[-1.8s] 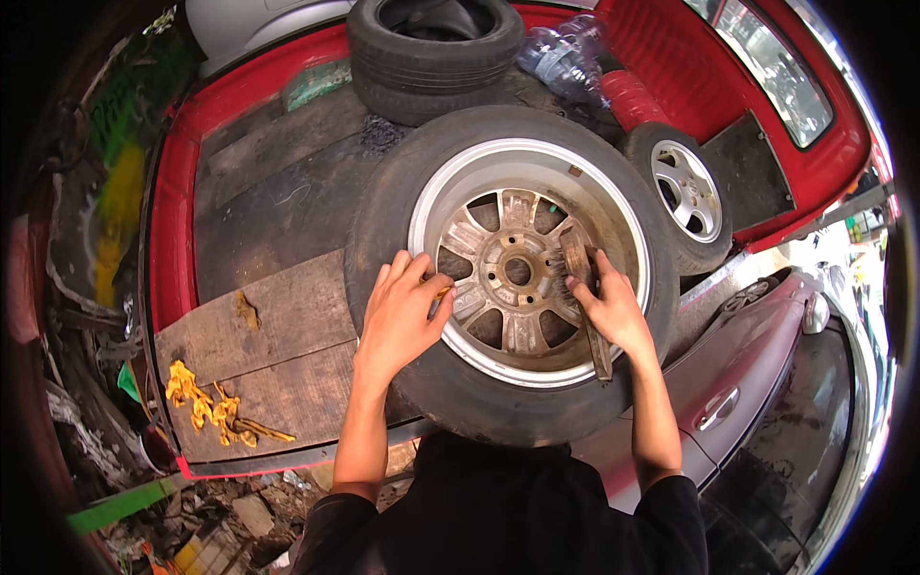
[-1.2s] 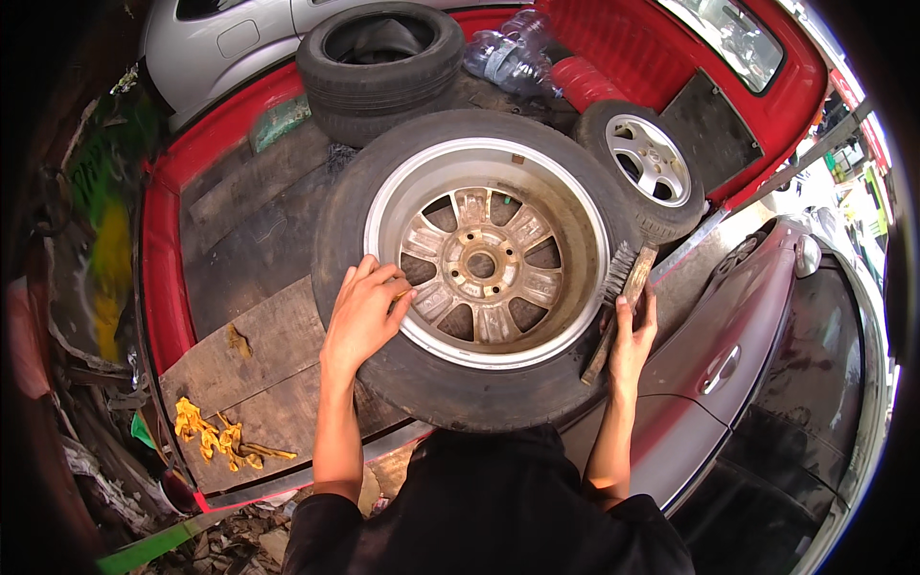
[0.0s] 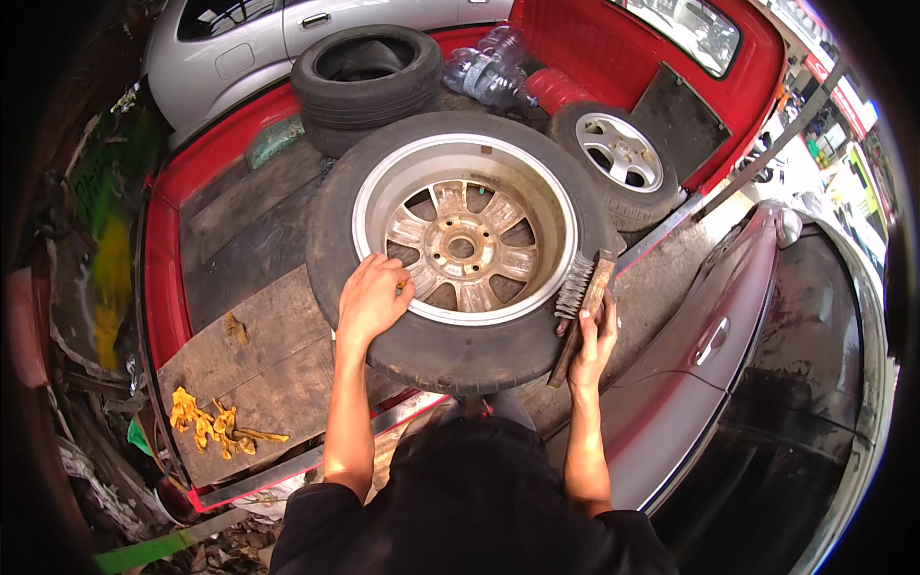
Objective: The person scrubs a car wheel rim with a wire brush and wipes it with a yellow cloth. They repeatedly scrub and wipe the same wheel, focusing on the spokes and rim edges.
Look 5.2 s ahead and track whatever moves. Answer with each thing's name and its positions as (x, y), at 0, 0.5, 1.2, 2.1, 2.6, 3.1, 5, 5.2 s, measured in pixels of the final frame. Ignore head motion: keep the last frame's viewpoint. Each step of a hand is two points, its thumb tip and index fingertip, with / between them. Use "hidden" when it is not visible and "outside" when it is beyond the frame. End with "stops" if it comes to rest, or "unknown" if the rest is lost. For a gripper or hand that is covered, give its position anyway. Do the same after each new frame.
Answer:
large car wheel with dirty alloy rim: (461, 244) (462, 246) (447, 243) (439, 252) stops
wooden-handled wire brush: (584, 312) (574, 349) (595, 289) (534, 220) (518, 192) (490, 180) (513, 194) (473, 190)
left hand: (409, 284)/(405, 285) (439, 300)/(432, 301) (471, 322)/(461, 321) (449, 287)/(444, 286) (425, 238)/(422, 232) (408, 214)/(405, 213) (399, 210)/(395, 208) (397, 207)/(394, 205)
right hand: (584, 308)/(597, 281) (579, 361)/(592, 323) (612, 292)/(602, 260) (530, 213)/(523, 198) (504, 199)/(509, 168) (472, 191)/(470, 168) (488, 200)/(493, 177) (458, 196)/(463, 172)

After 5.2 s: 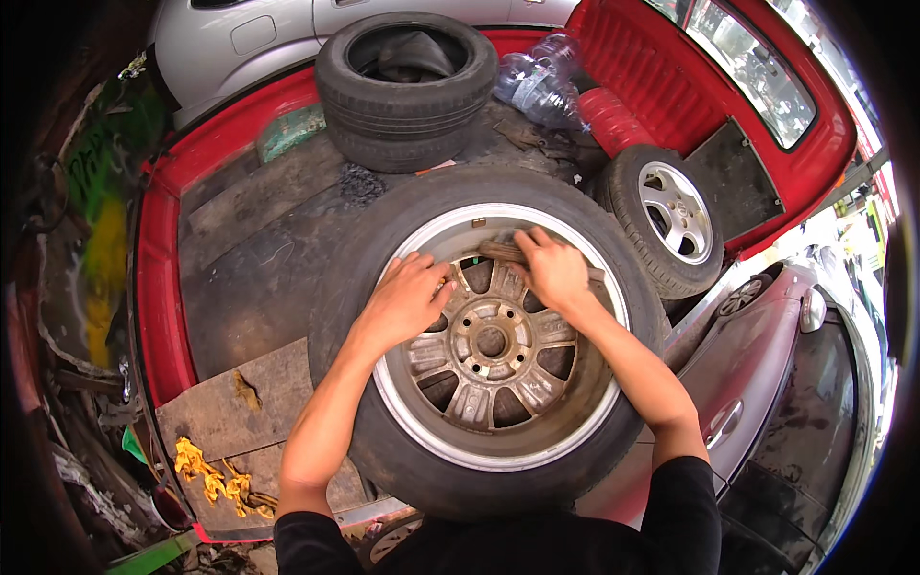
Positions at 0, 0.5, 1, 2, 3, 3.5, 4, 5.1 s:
wooden-handled wire brush: (538, 262) (533, 253) (549, 257) (579, 319) (643, 305) (558, 306) (541, 303) (530, 265)
small yellow cloth: hidden hidden hidden (418, 268) (505, 311) (549, 333) hidden hidden
left hand: (450, 283)/(444, 274) (455, 286)/(447, 278) (457, 286)/(449, 277) (435, 269)/(431, 268) (560, 394)/(550, 384) (573, 321)/(532, 312) (553, 290)/(499, 275) (525, 225)/(507, 235)
right hand: (519, 266)/(528, 238) (515, 262)/(525, 236) (527, 265)/(536, 238) (562, 312)/(573, 292) (645, 289)/(639, 262) (557, 332)/(561, 265) (591, 272)/(574, 235) (591, 225)/(580, 210)

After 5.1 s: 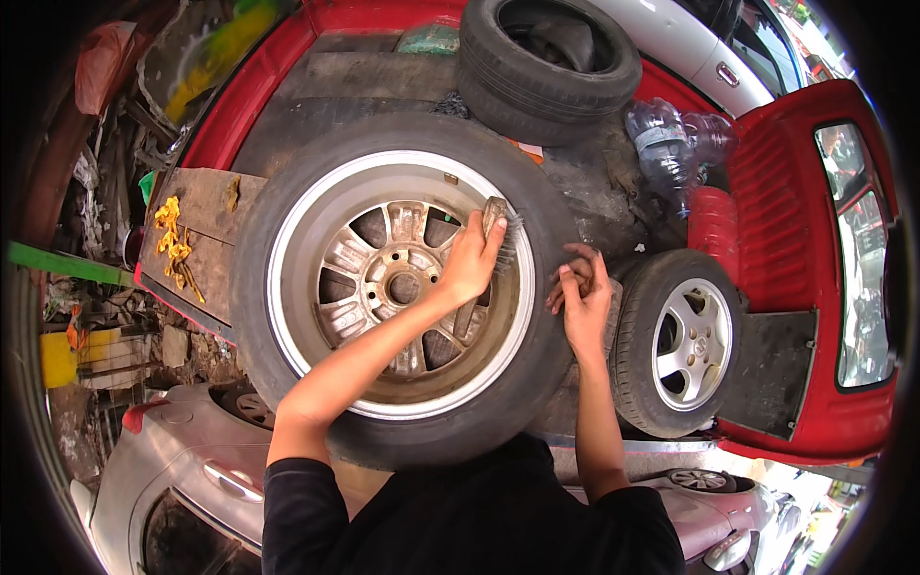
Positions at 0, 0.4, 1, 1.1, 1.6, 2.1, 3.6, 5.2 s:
wooden-handled wire brush: (482, 259) (473, 290) (497, 244) (497, 242) (492, 244) (460, 229) (490, 286) (499, 307)
small yellow cloth: hidden hidden hidden hidden hidden (533, 236) (588, 234) (589, 269)
left hand: (499, 220)/(487, 221) (482, 224)/(484, 231) (485, 289)/(489, 243) (497, 281)/(494, 242) (474, 257)/(503, 259) (468, 249)/(478, 234) (508, 288)/(502, 260) (509, 317)/(510, 286)
right hand: (561, 266)/(564, 246) (484, 316)/(479, 277) (501, 248)/(510, 230) (500, 246)/(508, 228) (501, 270)/(493, 238) (551, 234)/(556, 228) (612, 240)/(610, 241) (615, 256)/(611, 250)

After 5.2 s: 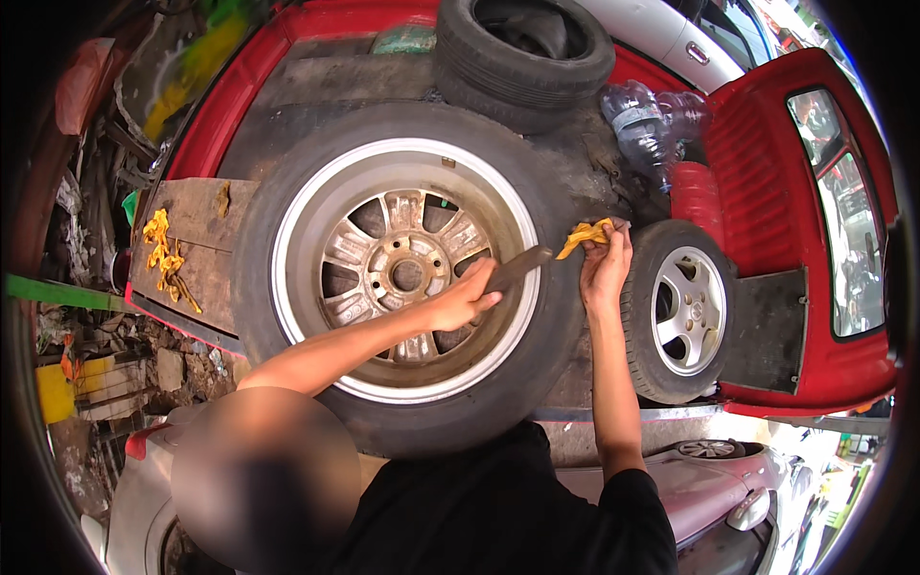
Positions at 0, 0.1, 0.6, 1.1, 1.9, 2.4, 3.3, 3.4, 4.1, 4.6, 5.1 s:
wooden-handled wire brush: (503, 279) (534, 256) (500, 268) (527, 224) (493, 232) (505, 214) (501, 214) (490, 219) (483, 204) (489, 202) (505, 203)
left hand: (515, 288)/(512, 258) (515, 285)/(512, 255) (519, 276)/(512, 254) (515, 255)/(507, 226) (513, 244)/(501, 221) (511, 234)/(500, 203) (507, 234)/(497, 210) (502, 232)/(490, 208) (500, 217)/(487, 202) (500, 217)/(487, 193) (506, 222)/(493, 202)

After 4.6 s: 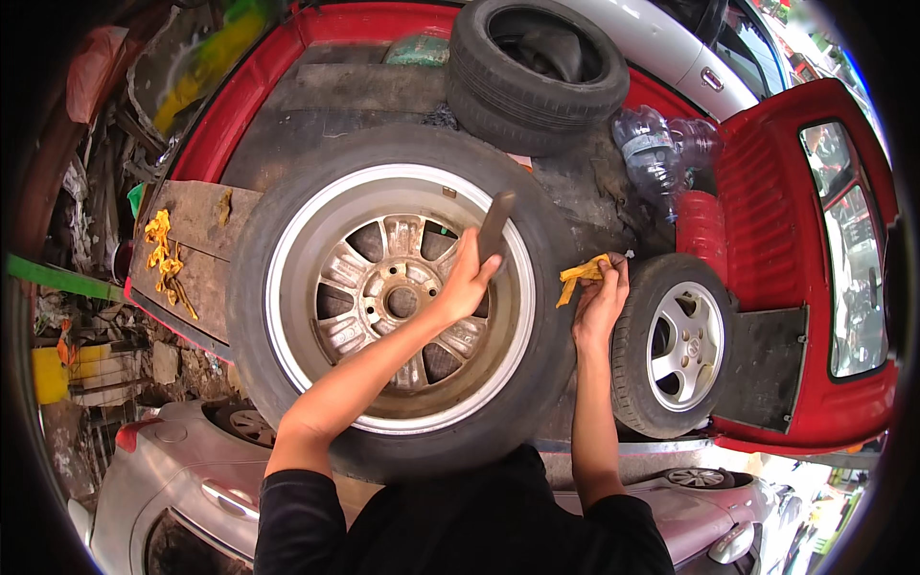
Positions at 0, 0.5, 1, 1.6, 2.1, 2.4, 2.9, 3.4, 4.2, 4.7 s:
wooden-handled wire brush: (489, 237) (504, 240) (490, 263) (491, 258) (492, 230) (459, 197) (448, 196) (411, 167) (401, 194) (420, 212)
small yellow cloth: (582, 275) (581, 274) (579, 271) (580, 270) (567, 276) (527, 329) (522, 253) (500, 220) (468, 190) (518, 250)
left hand: (498, 255)/(487, 228) (504, 261)/(492, 238) (506, 278)/(495, 256) (509, 275)/(499, 250) (498, 255)/(490, 232) (471, 216)/(463, 196) (461, 212)/(452, 202) (427, 187)/(421, 174) (414, 222)/(408, 209) (431, 234)/(424, 227)
right hand: (605, 260)/(601, 257) (605, 262)/(602, 259) (602, 259)/(598, 256) (603, 259)/(599, 256) (576, 268)/(586, 261) (527, 357)/(521, 344) (538, 272)/(522, 260) (519, 240)/(499, 230) (479, 191)/(470, 178) (523, 255)/(523, 250)

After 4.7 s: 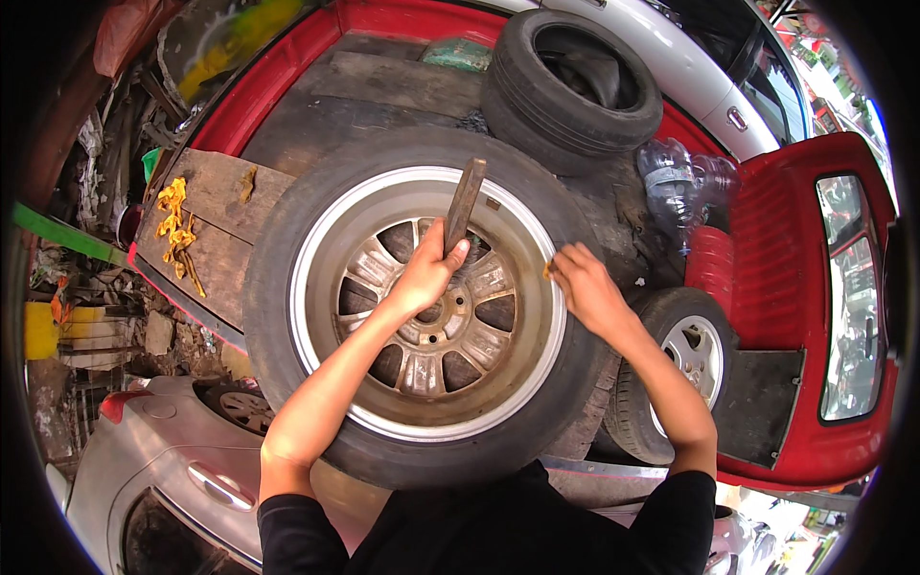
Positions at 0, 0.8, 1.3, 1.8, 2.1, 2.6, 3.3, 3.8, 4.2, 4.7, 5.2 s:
wooden-handled wire brush: (459, 218) (479, 234) (484, 245) (527, 249) (549, 242) (515, 254) (512, 234) (527, 217) (515, 224) (512, 223) (507, 212)
small yellow cloth: (551, 269) hidden hidden (601, 319) stops
left hand: (468, 242)/(460, 234) (480, 259)/(468, 235) (487, 273)/(478, 245) (535, 266)/(525, 244) (539, 275)/(530, 248) (530, 261)/(517, 240) (529, 250)/(514, 229) (528, 249)/(517, 229) (526, 241)/(510, 222) (522, 241)/(507, 223) (516, 236)/(501, 218)
right hand: (555, 275)/(555, 269) (542, 318)/(543, 310) (538, 286)/(537, 279) (600, 334)/(602, 336) (602, 320)/(603, 313) (579, 318)/(593, 302) stops

